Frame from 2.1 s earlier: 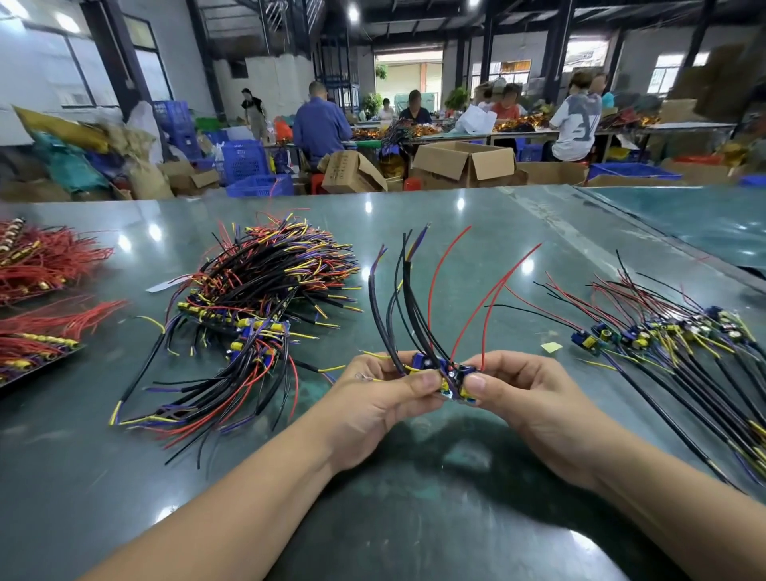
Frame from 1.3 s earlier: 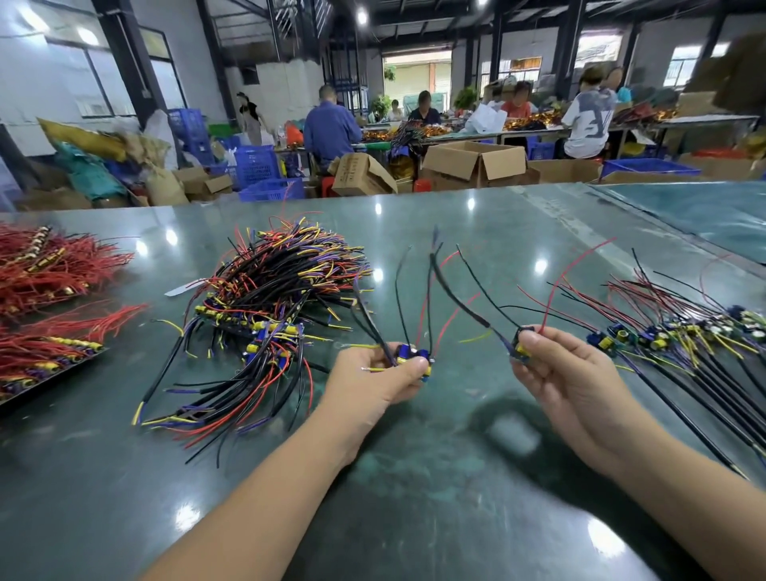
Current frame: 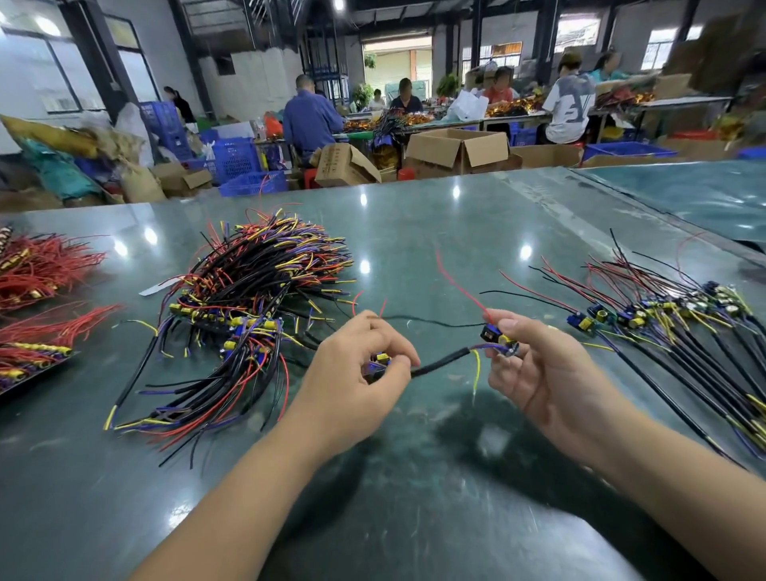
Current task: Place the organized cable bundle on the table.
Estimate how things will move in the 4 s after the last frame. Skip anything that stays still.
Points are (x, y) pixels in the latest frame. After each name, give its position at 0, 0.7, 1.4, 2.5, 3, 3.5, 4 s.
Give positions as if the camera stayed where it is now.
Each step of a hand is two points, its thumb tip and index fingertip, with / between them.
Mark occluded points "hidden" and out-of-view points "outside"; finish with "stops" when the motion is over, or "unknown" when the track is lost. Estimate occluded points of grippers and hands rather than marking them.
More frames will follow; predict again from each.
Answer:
small circuit board with red and black wires and sleeved cable: (498, 340) (458, 385) (445, 365) (447, 367) (455, 361) (453, 372) (451, 357)
left hand: (407, 355)/(419, 365) (428, 350)/(445, 352) (403, 333)/(415, 336) (329, 308)/(340, 316) (326, 287)/(334, 287) (428, 350)/(441, 352) (413, 328)/(445, 337)
right hand: (491, 330)/(477, 321) (441, 376)/(445, 373) (462, 386)/(446, 375) (442, 361)/(443, 379) (456, 358)/(453, 373) (446, 369)/(442, 385) (455, 353)/(443, 370)

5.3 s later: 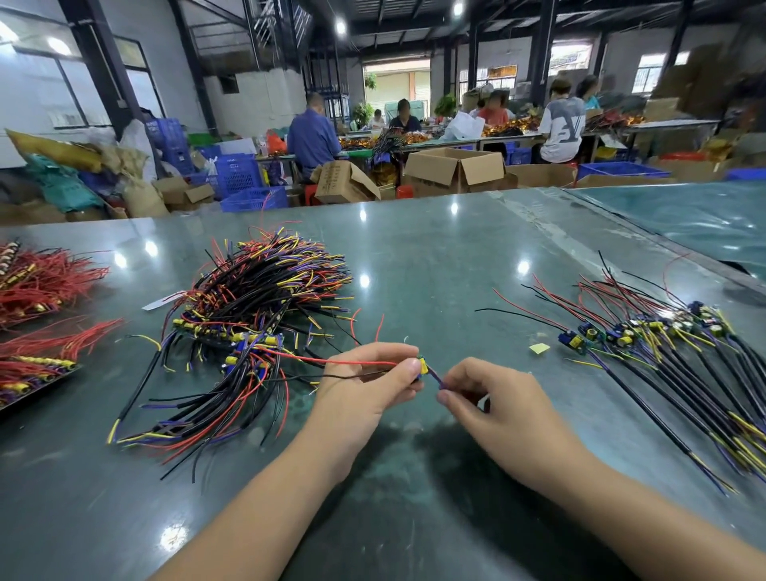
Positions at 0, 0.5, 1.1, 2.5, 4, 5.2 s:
small circuit board with red and black wires and sleeved cable: (420, 367) (423, 378) (427, 381) (416, 376) (414, 385) (361, 352)
left hand: (418, 365)/(422, 355) (417, 379)/(423, 372) (428, 383)/(433, 376) (412, 366)/(422, 350) (419, 371)/(433, 378) (370, 351)/(376, 350)
right hand: (435, 394)/(443, 399) (433, 391)/(437, 388) (438, 383)/(444, 406) (444, 404)/(448, 392) (443, 386)/(451, 403) (490, 385)/(478, 383)

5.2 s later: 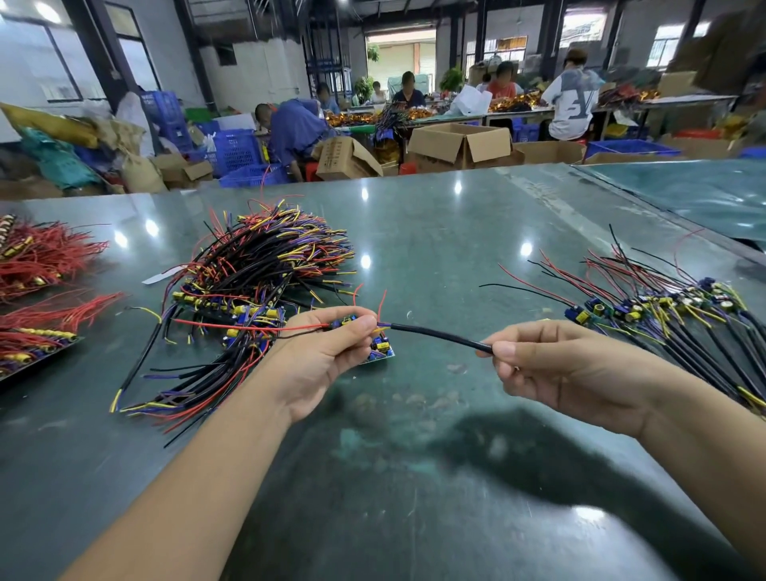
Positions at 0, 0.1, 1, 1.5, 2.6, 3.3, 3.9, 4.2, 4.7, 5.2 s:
small circuit board with red and black wires and sleeved cable: (365, 323) (365, 325) (354, 314) (328, 296) (335, 300) (327, 303) (362, 334) (363, 338) (370, 340) (380, 352)
left hand: (374, 323)/(380, 322) (378, 327)/(384, 321) (369, 314)/(375, 306) (346, 295)/(350, 286) (356, 298)/(359, 287) (351, 301)/(353, 293) (373, 337)/(380, 333) (384, 347)/(388, 343) (398, 345)/(404, 342) (411, 364)/(418, 361)
right hand: (496, 357)/(484, 355) (492, 358)/(477, 355) (500, 335)/(504, 356) (498, 325)/(502, 344) (503, 313)/(501, 347) (467, 347)/(514, 382) (531, 367)/(576, 378) (518, 374)/(567, 400) (470, 369)/(458, 389) (472, 370)/(465, 378)

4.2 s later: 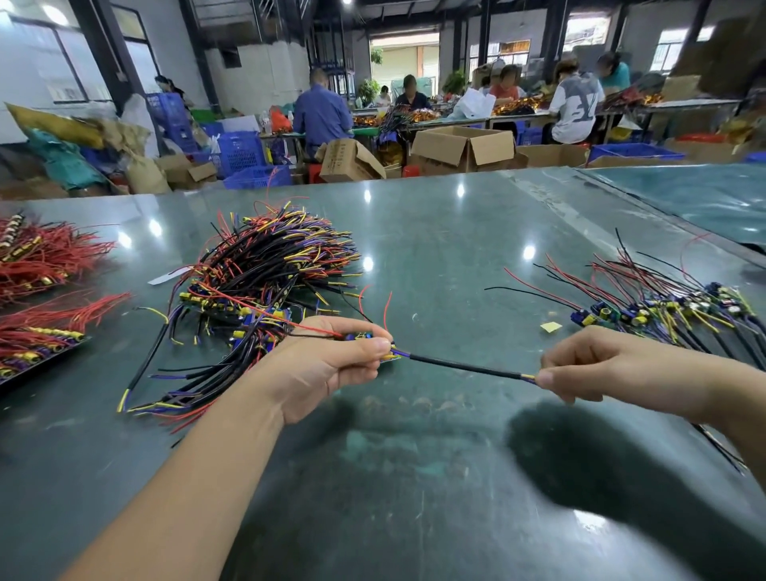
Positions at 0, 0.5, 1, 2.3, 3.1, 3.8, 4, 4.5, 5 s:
small circuit board with red and black wires and sleeved cable: (369, 341) (375, 343) (386, 355) (400, 353) (397, 329) (409, 339) (415, 345) (531, 297) (553, 321)
left hand: (390, 350)/(394, 346) (403, 348)/(410, 345) (417, 368)/(423, 364) (385, 316)/(413, 337) (366, 302)/(391, 317) (344, 289)/(379, 314) (343, 293)/(379, 316) (303, 287)/(323, 292) (333, 294)/(349, 293)
right hand: (524, 378)/(573, 405) (476, 373)/(463, 393) (477, 374)/(470, 382) (469, 356)/(510, 380) (460, 352)/(505, 381) (459, 361)/(472, 367) (462, 366)/(488, 384) (566, 313)/(583, 344) (577, 316)/(596, 335)

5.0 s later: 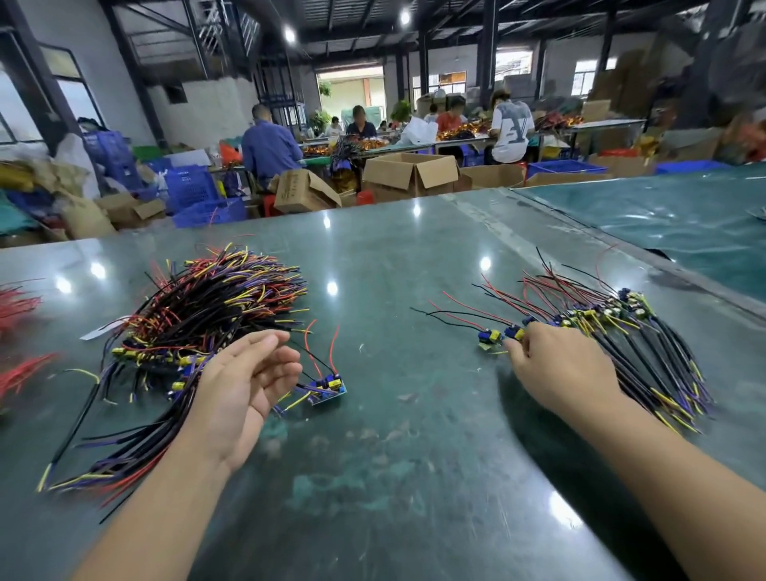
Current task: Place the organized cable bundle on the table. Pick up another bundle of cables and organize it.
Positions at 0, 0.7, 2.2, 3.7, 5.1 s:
small circuit board with red and black wires and sleeved cable: (334, 385) (334, 385) (408, 374) (407, 380) (398, 413)
small circuit board with red and black wires and sleeved cable: (317, 392) (317, 392) (389, 377) (346, 382) (283, 378)
left hand: (272, 337)/(287, 335) (282, 352)/(293, 344) (351, 355)/(363, 398) (358, 374)/(362, 372) (381, 382)/(395, 377)
right hand: (508, 332)/(528, 348) (535, 342)/(540, 346) (408, 376)/(400, 365) (407, 381)/(394, 380) (380, 404)/(384, 414)

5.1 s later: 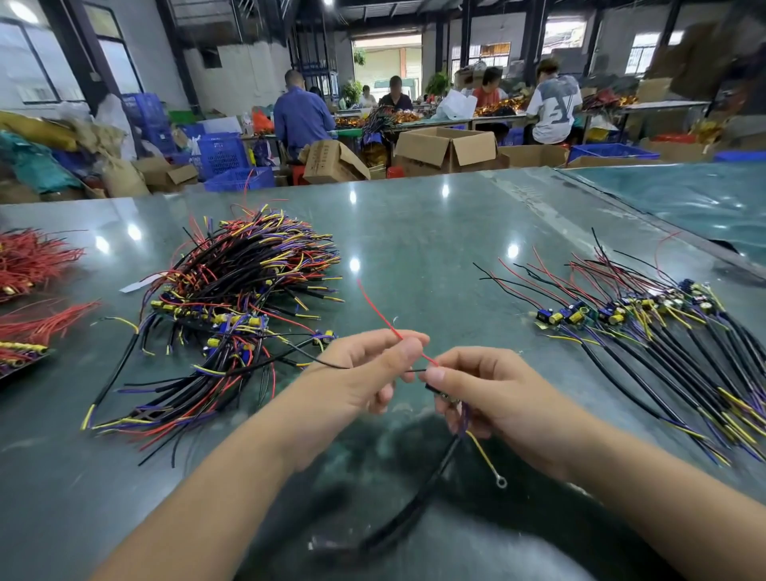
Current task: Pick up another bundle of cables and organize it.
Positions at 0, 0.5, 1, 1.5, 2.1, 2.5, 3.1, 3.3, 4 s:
small circuit board with red and black wires and sleeved cable: (440, 386) (430, 385) (436, 386) (430, 386) (445, 374) (447, 369) (458, 364) (458, 365) (450, 371)
left hand: (427, 351)/(439, 348) (379, 319)/(399, 348) (398, 328)/(406, 350) (410, 350)/(418, 364) (392, 331)/(413, 357) (317, 298)/(339, 321) (291, 289)/(314, 318) (299, 291)/(303, 269) (402, 336)/(416, 342)
right hand: (421, 375)/(424, 386) (418, 407)/(407, 398) (415, 401)/(410, 384) (411, 402)/(415, 396) (415, 380)/(426, 389) (420, 373)/(428, 385) (431, 368)/(436, 380) (431, 368)/(434, 380) (428, 378)/(425, 384)

